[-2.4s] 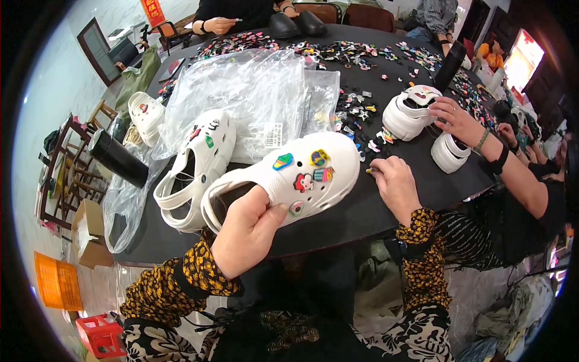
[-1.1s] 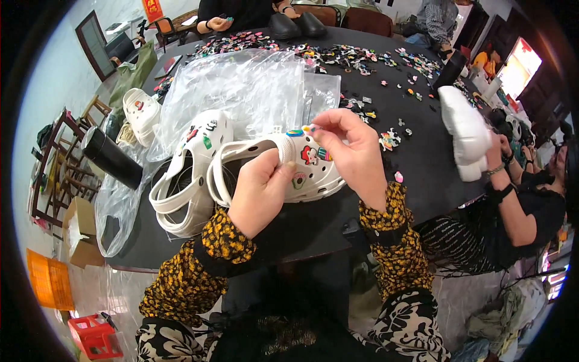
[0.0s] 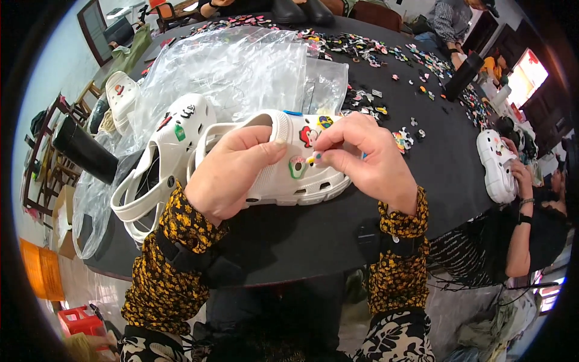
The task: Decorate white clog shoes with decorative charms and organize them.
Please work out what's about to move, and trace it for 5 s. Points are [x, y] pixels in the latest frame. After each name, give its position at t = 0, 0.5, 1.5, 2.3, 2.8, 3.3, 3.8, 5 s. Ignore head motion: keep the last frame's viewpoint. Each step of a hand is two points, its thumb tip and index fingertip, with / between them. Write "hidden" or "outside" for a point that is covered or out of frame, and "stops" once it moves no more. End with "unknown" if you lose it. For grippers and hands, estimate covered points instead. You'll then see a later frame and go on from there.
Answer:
white clog with avocado and cupcake charms: [276, 159] [274, 159] [272, 160] [286, 159] [287, 155] [285, 152] [291, 156] [284, 157]
small pink and yellow charm: [313, 158] [312, 160] [316, 160] [324, 157] [315, 158] [312, 158] [325, 160] [319, 155]
left hand: [284, 142]/[301, 141] [281, 140]/[297, 136] [294, 137]/[304, 140] [302, 133]/[308, 138] [289, 138]/[295, 140] [290, 136]/[302, 138] [300, 140]/[307, 144] [299, 137]/[306, 141]
right hand: [327, 156]/[325, 149] [326, 158]/[323, 150] [327, 166]/[324, 156] [329, 166]/[333, 159] [325, 174]/[321, 160] [333, 188]/[321, 156] [333, 168]/[330, 161] [332, 177]/[322, 156]

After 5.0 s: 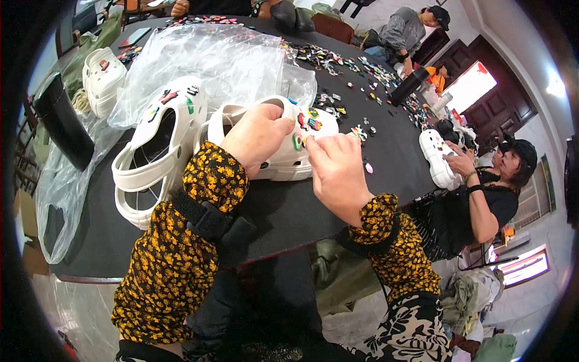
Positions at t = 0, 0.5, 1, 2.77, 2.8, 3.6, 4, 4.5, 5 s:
small white charm with black back: [350, 161] [350, 161] [350, 161] [350, 161] [350, 161] [350, 161] [349, 162] [357, 150] [353, 149]
left hand: [292, 124]/[294, 129] [288, 126]/[289, 132] [289, 125]/[294, 126] [291, 125]/[295, 127] [290, 125]/[295, 127] [281, 124]/[282, 128] stops
right hand: [315, 159]/[309, 140] [311, 168]/[307, 140] [311, 159]/[303, 140] [372, 149]/[367, 139] [372, 149]/[366, 139] [360, 155]/[355, 147] [345, 164]/[347, 153] [360, 152]/[356, 148] [359, 146]/[350, 144]

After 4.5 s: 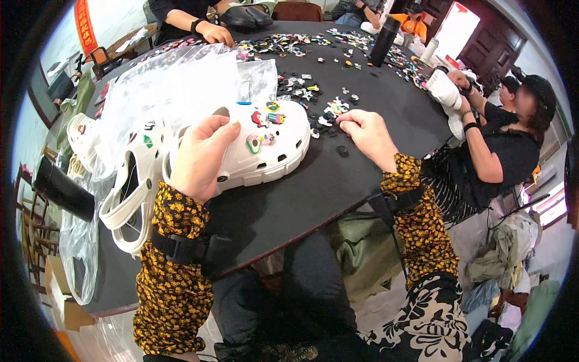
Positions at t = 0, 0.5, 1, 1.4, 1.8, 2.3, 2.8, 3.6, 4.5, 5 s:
small white charm with black back: [339, 122] [329, 123] [341, 119] [334, 119] [327, 119] [327, 119] [317, 121] [296, 103] [285, 101] [285, 101]
right hand: [343, 124]/[340, 120] [336, 117]/[327, 118] [344, 115]/[337, 116] [337, 119]/[330, 124] [333, 119]/[326, 123] [333, 120]/[325, 121] [322, 120]/[314, 116] [298, 105]/[292, 99] [293, 105]/[285, 98] [292, 108]/[286, 101]

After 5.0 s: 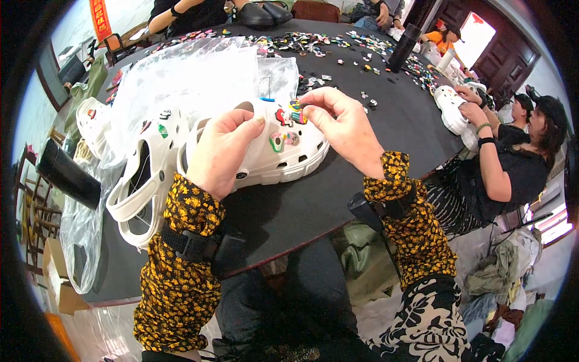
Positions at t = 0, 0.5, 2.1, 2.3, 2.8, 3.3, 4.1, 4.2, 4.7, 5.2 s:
white clog with avocado and cupcake charms: [261, 143] [263, 143] [267, 151] [266, 152] [267, 151] [263, 152] [261, 154] [263, 150] [266, 152] [264, 155]
small pink and yellow charm: [291, 138] [292, 139] [299, 157] [297, 157] [300, 156] [298, 157] [298, 161] [300, 155] [302, 161] [300, 165]
small white charm with black back: [301, 103] [302, 103] [296, 111] [297, 113] [295, 113] [290, 119] [288, 121] [289, 115] [297, 117] [298, 121]
left hand: [260, 120]/[267, 121] [261, 120]/[268, 121] [269, 128]/[281, 131] [272, 129]/[281, 127] [274, 129]/[281, 130] [274, 131]/[267, 147] [278, 136]/[269, 153] [276, 131]/[270, 146] [285, 137]/[279, 150] [281, 149]/[280, 151]
right hand: [307, 110]/[302, 103] [310, 111]/[303, 103] [304, 114]/[296, 107] [307, 116]/[299, 108] [305, 115]/[299, 109] [312, 132]/[296, 122] [310, 143]/[292, 132] [312, 138]/[293, 125] [319, 123]/[300, 115] [305, 122]/[299, 113]

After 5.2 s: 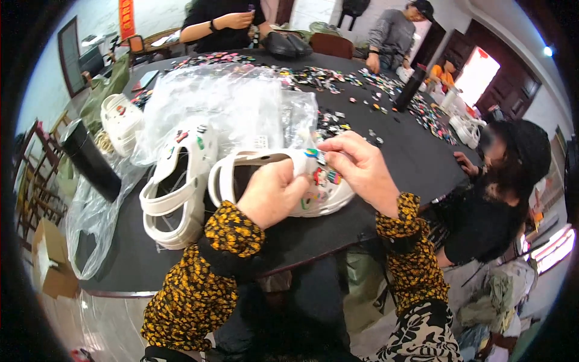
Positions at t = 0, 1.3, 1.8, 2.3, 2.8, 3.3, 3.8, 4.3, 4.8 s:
white clog with avocado and cupcake charms: [288, 182] [288, 187] [285, 184] [278, 184] [277, 179] [271, 181] [273, 179] [280, 189] [259, 238]
white clog with green bottle and red charms: [180, 182] [180, 182] [180, 182] [180, 182] [180, 182] [183, 179] [181, 179] [186, 167] [231, 125]
small pink and yellow charm: [318, 195] hidden [319, 191] [307, 192] [301, 186] [290, 187] [291, 184] [293, 198] [276, 245]
small white charm with black back: [322, 157] hidden hidden [305, 157] [304, 154] [289, 154] [291, 151] [300, 161] [255, 207]
left hand: [304, 179]/[302, 180] [312, 187]/[298, 190] [298, 176]/[293, 170] [287, 175]/[287, 164] [233, 169]/[237, 150] [156, 167]/[161, 180] [178, 181]/[179, 169] [176, 176]/[188, 141] [203, 156]/[216, 122]
right hand: [329, 158]/[324, 149] [322, 167]/[316, 152] [320, 154]/[315, 149] [316, 147]/[310, 147] [318, 147]/[313, 147] [309, 147]/[305, 150] [309, 156]/[300, 148] [325, 178]/[313, 159] [301, 203]/[282, 188]

